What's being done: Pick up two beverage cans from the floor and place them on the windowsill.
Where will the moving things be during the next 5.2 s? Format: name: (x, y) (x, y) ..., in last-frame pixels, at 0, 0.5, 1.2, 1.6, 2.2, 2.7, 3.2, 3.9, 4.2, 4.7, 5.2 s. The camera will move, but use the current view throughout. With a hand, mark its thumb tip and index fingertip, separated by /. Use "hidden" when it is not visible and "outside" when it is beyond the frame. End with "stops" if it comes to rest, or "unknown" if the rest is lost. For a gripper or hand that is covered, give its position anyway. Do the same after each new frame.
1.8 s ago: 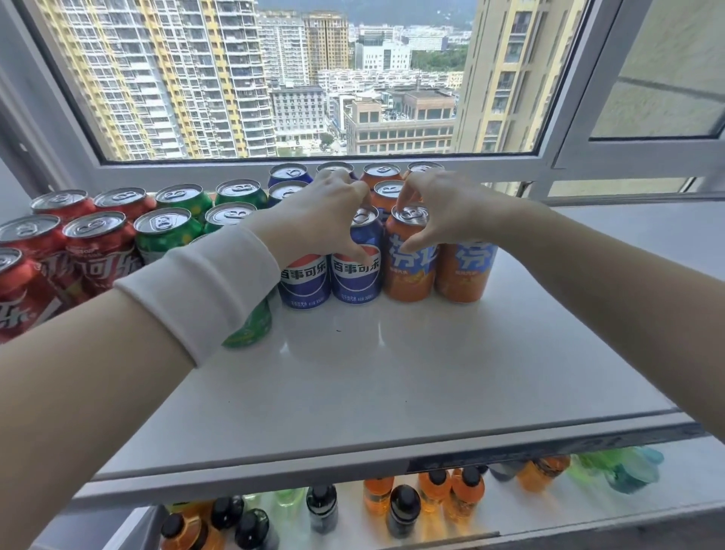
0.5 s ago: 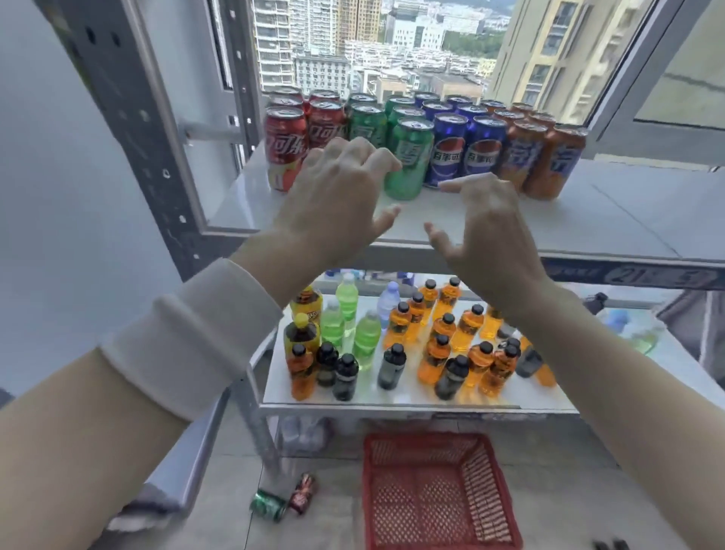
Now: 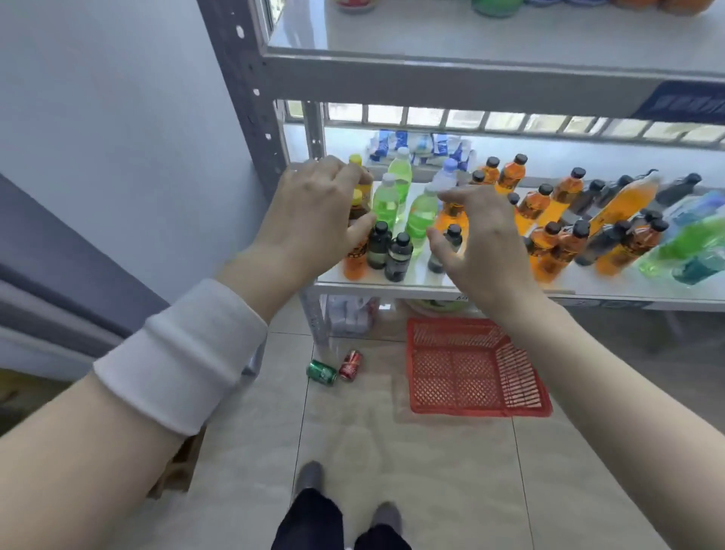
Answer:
green Sprite can: (322, 372) (322, 372) (324, 374) (323, 373) (314, 398) (309, 403) (406, 363) (436, 93) (444, 27) outside outside
red Coca-Cola can: (351, 364) (351, 364) (348, 367) (349, 368) (352, 387) (377, 409) (503, 405) (590, 83) (576, 20) outside outside
left hand: (377, 210)/(367, 173) (314, 368)/(316, 351) (321, 381)/(324, 359) (322, 382)/(325, 364) (320, 399)/(319, 397) (319, 404)/(324, 401) (430, 385)/(413, 351) (470, 102)/(441, 62) (479, 37)/(445, 8) outside outside
right hand: (430, 226)/(443, 200) (359, 382)/(362, 360) (357, 369)/(347, 357) (357, 367)/(346, 358) (346, 397)/(358, 379) (367, 409)/(374, 402) (509, 410)/(480, 373) (599, 64)/(552, 89) (560, 17)/(554, 24) outside outside

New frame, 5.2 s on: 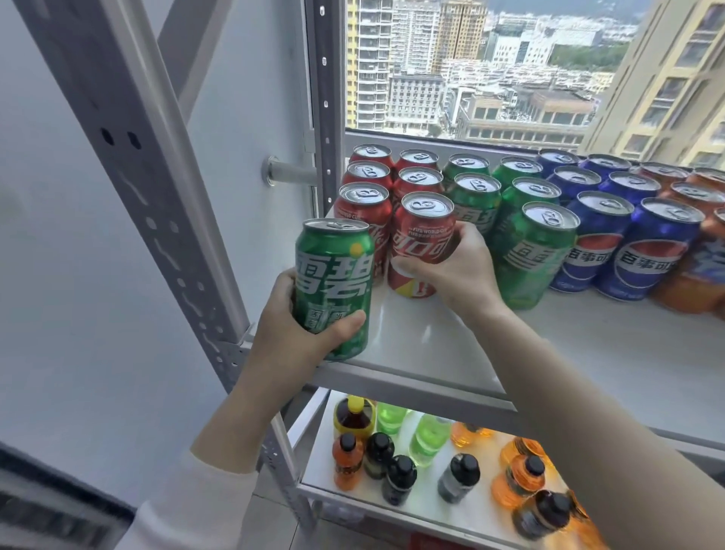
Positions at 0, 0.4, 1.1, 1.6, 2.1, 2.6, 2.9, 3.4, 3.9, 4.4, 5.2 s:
green Sprite can: (333, 288) (370, 285) (503, 234) (478, 254) (480, 255) (476, 255) (477, 256) stops
red Coca-Cola can: (421, 244) (425, 246) (425, 246) (418, 248) (418, 249) (420, 258) (420, 258) (420, 258) (417, 245) (419, 250) (419, 253)
green Sprite can: (534, 255) (534, 255) (534, 255) (534, 255) (534, 255) (546, 258) (545, 266) (545, 267) (541, 277) stops
red Coca-Cola can: (364, 215) (364, 215) (364, 215) (364, 215) (364, 215) (364, 215) (364, 215) (364, 215) (362, 233) (359, 245) (359, 256)
left hand: (359, 316)/(331, 278) (400, 321)/(365, 271) (469, 248)/(463, 163) (443, 237)/(457, 180) (467, 253)/(474, 184) (498, 255)/(501, 195) (499, 257)/(497, 195) (504, 257)/(499, 189) (386, 221)/(374, 181) (384, 217)/(367, 178) (392, 172)/(375, 146)
right hand: (387, 260)/(432, 229) (432, 201)/(472, 177) (495, 215)/(498, 167) (459, 237)/(471, 195) (464, 232)/(481, 178) (550, 239)/(554, 210) (550, 242)/(556, 212) (546, 244)/(561, 195) (397, 229)/(422, 192) (398, 222)/(415, 181) (399, 182)/(416, 152)

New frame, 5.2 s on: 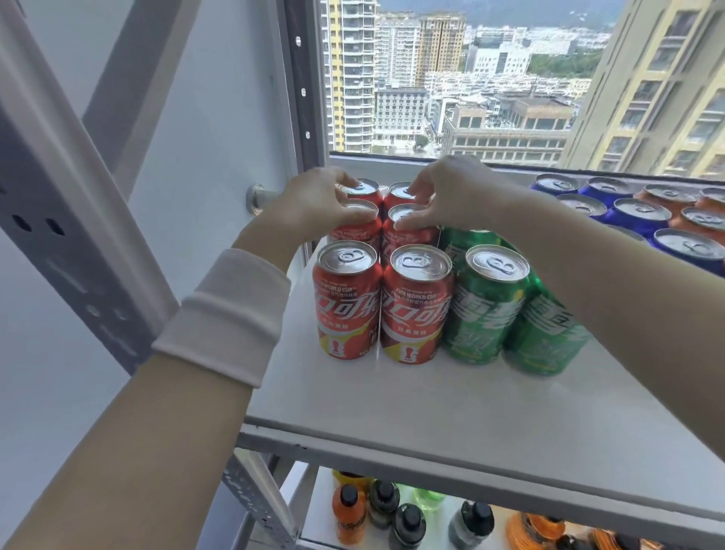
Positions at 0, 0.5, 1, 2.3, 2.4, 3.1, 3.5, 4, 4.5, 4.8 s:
left hand: (380, 214)/(361, 184) (373, 222)/(356, 189) (377, 232)/(363, 192) (373, 203)/(374, 182) (374, 203)/(375, 182) (491, 211)/(496, 182) (498, 242)/(494, 212) (506, 247)/(500, 222) (483, 213)/(477, 186) (486, 215)/(483, 192)
right hand: (388, 226)/(405, 189) (392, 233)/(407, 204) (389, 234)/(407, 205) (389, 208)/(402, 187) (388, 210)/(403, 190) (500, 228)/(504, 200) (521, 241)/(523, 201) (529, 249)/(531, 216) (498, 209)/(509, 182) (504, 213)/(517, 197)

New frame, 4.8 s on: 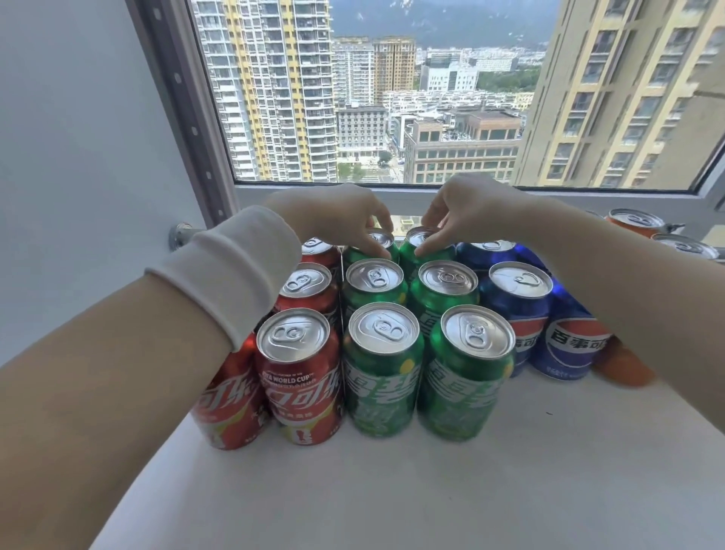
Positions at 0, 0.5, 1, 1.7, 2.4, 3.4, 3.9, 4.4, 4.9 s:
blue Pepsi can: (519, 315) (519, 315) (512, 327) (539, 376) stops
blue Pepsi can: (572, 337) (572, 337) (580, 325) (629, 378) stops
blue Pepsi can: hidden (494, 254) hidden hidden (484, 271) (506, 284) stops
blue Pepsi can: hidden (548, 253) (548, 253) (548, 253) (543, 271) (574, 285) (580, 287) stops
blue Pepsi can: hidden (481, 220) hidden hidden hidden hidden hidden (466, 238) (475, 245)
blue Pepsi can: hidden hidden (554, 232) (554, 232) (554, 232) (554, 232) (554, 232) (523, 236) (537, 244)
left hand: (392, 256)/(392, 229) (477, 232)/(462, 206) (556, 318)/(548, 263) (610, 364)/(591, 313) (519, 262)/(496, 221) (557, 297)/(530, 265) (558, 299)/(527, 267) (493, 235)/(487, 206) (509, 250)/(502, 225)
right hand: (410, 254)/(427, 232) (488, 243)/(488, 210) (582, 314)/(571, 259) (646, 367)/(624, 303) (538, 260)/(538, 218) (570, 293)/(562, 251) (578, 300)/(555, 260) (510, 232)/(512, 207) (525, 247)/(516, 217)

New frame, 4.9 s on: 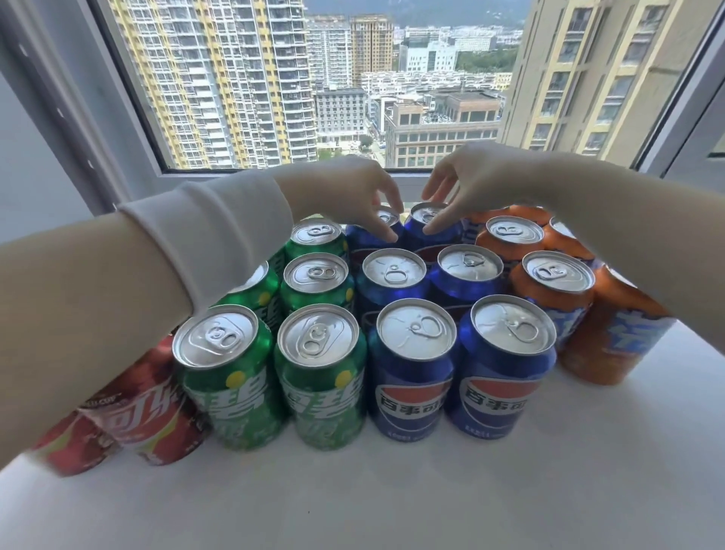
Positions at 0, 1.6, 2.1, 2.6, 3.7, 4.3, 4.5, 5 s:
orange Fanta can: (552, 297) (588, 348) (584, 355) (580, 363) stops
orange Fanta can: (617, 329) (642, 335) (659, 351) (664, 353) stops
blue Pepsi can: (374, 232) hidden hidden hidden hidden (427, 231) stops
orange Fanta can: (511, 240) hidden hidden (506, 253) (532, 274) (537, 270) stops
orange Fanta can: hidden (635, 259) (635, 259) (572, 252) (598, 264) stops
orange Fanta can: hidden (573, 214) (573, 214) (573, 214) (573, 214) (532, 219) (536, 220) (543, 225)
left hand: (402, 237)/(403, 209) (644, 317)/(585, 272) unknown
right hand: (419, 233)/(418, 201) (658, 315)/(636, 242) (678, 334)/(644, 257) (581, 250)/(576, 210) (614, 266)/(582, 231) (528, 212)/(540, 200) (534, 214)/(546, 197) (552, 233)/(549, 202)

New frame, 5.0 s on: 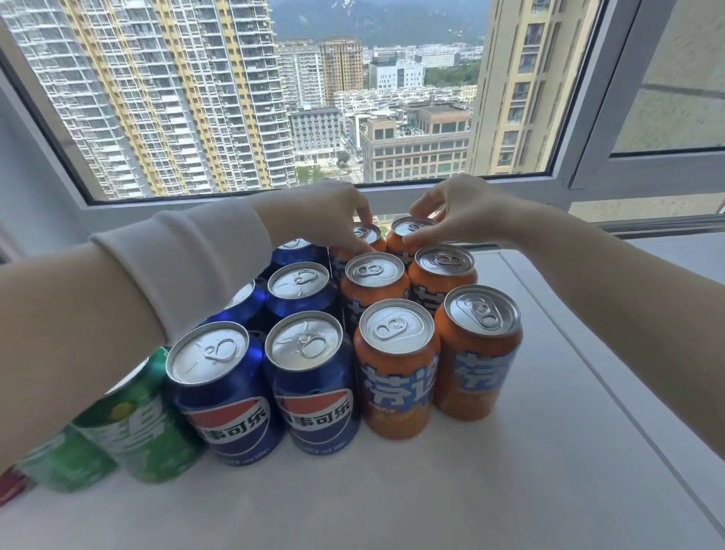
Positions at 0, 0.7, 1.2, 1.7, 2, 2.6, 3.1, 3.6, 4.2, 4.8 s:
blue Pepsi can: (294, 252) (294, 252) (294, 252) (243, 257) stops
left hand: (379, 254)/(369, 224) (335, 249)/(326, 245) (336, 253)/(328, 247) (280, 240)/(276, 246) (266, 262)/(278, 251) (269, 256)/(277, 239) (139, 245)/(151, 247) (89, 221)/(111, 220) (488, 298)/(467, 235) (506, 350)/(501, 287)
right hand: (398, 245)/(408, 214) (333, 250)/(340, 217) (332, 254)/(339, 227) (280, 251)/(291, 232) (280, 256)/(290, 238) (282, 255)/(292, 239) (143, 262)/(167, 232) (154, 223)/(173, 203) (561, 232)/(500, 231) (511, 256)/(447, 273)

